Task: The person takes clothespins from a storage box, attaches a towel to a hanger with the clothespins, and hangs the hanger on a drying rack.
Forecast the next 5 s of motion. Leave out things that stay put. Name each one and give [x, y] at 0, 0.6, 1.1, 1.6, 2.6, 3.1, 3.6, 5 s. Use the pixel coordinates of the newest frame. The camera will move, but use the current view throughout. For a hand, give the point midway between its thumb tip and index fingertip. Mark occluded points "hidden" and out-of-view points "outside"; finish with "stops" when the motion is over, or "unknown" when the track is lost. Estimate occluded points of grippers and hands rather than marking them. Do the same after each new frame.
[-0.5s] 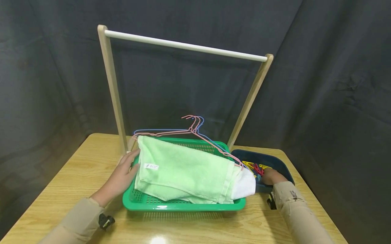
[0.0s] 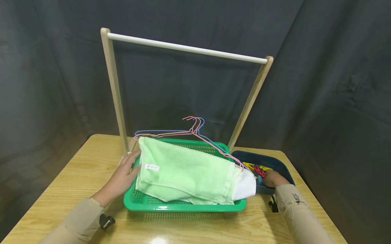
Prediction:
light blue clothespin: [261, 179] [263, 179] [264, 174] [271, 169] [269, 166] [267, 167] [267, 167] [260, 159]
left hand: [140, 157] [140, 158] [140, 158] [141, 155] [149, 136] [150, 139] [149, 143] [143, 139]

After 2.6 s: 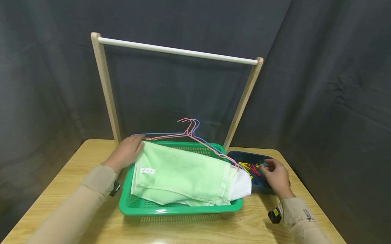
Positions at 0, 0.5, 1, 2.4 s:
light blue clothespin: [265, 165] [262, 166] [262, 166] [255, 159]
right hand: [267, 165] [266, 166] [266, 166] [260, 154]

